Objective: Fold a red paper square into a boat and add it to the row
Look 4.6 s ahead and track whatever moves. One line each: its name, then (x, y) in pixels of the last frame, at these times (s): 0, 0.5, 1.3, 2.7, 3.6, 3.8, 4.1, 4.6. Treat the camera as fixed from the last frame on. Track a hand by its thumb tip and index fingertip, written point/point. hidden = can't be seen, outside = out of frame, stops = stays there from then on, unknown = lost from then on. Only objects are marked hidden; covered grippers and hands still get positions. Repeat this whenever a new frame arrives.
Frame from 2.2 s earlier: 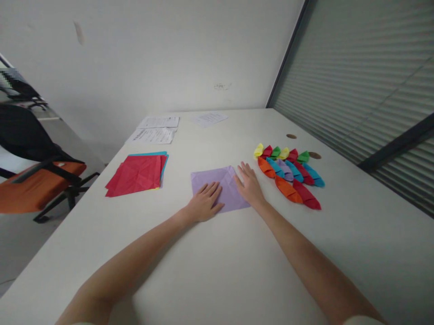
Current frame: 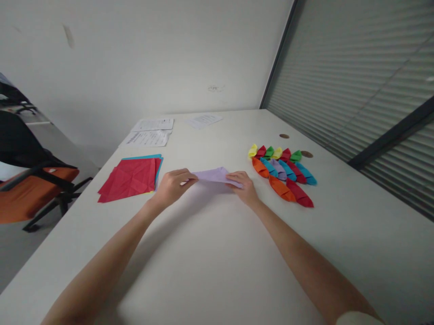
purple paper square: (216, 177) (209, 181) (208, 193) (209, 194) (215, 181) (210, 177) (213, 177) (215, 174)
left hand: (197, 179)/(197, 181) (177, 160)/(174, 155) (212, 205)/(206, 184) (210, 205)/(205, 185) (210, 200)/(212, 199) (203, 190)/(204, 192) (205, 192)/(204, 192) (196, 180)/(194, 181)
right hand: (227, 182)/(223, 178) (229, 172)/(228, 171) (210, 187)/(209, 176) (214, 185)/(218, 173) (229, 176)/(228, 173) (227, 193)/(224, 182) (235, 185)/(228, 183) (236, 182)/(233, 182)

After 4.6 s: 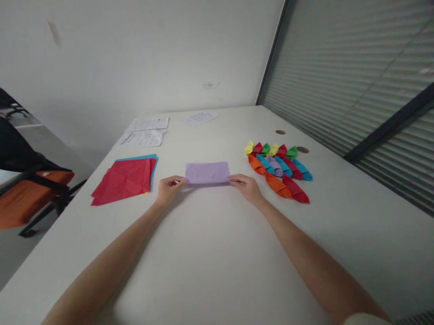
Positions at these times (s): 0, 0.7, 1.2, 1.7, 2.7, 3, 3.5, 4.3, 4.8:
purple paper square: (207, 173) (211, 168) (213, 183) (208, 176) (210, 173) (210, 174) (209, 168) (207, 174) (207, 180)
left hand: (188, 180)/(186, 181) (186, 173)/(184, 176) (186, 172)/(182, 159) (181, 170)/(178, 164) (178, 170)/(177, 165) (177, 171)/(176, 168) (175, 168)/(173, 161) (186, 180)/(183, 177) (187, 185)/(185, 183)
right hand: (230, 180)/(226, 181) (231, 172)/(233, 176) (230, 169)/(232, 172) (234, 171)/(233, 167) (240, 166)/(239, 162) (243, 165)/(242, 162) (245, 161)/(244, 153) (221, 192)/(214, 188) (219, 200)/(208, 195)

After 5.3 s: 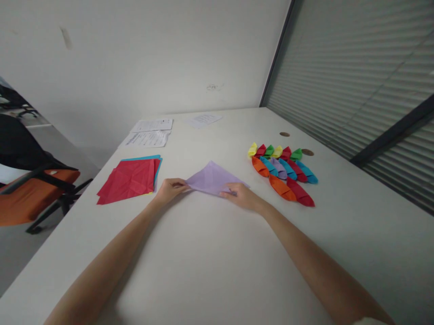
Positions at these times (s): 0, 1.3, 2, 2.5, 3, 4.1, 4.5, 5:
purple paper square: (213, 180) (211, 155) (193, 145) (186, 141) (200, 152) (217, 154) stops
left hand: (190, 187)/(188, 187) (181, 142)/(175, 150) (151, 137)/(154, 146) (144, 139)/(148, 149) (163, 139)/(159, 148) (177, 146)/(173, 147) stops
right hand: (220, 194)/(220, 198) (222, 153)/(223, 151) (217, 175)/(208, 157) (211, 160)/(212, 162) unknown

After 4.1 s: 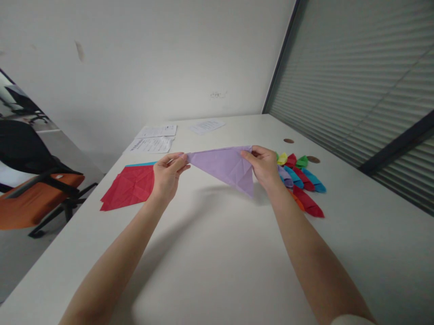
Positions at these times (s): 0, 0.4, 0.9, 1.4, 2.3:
right hand: (239, 152)/(243, 156) (242, 149)/(246, 153) (244, 148)/(244, 150) stops

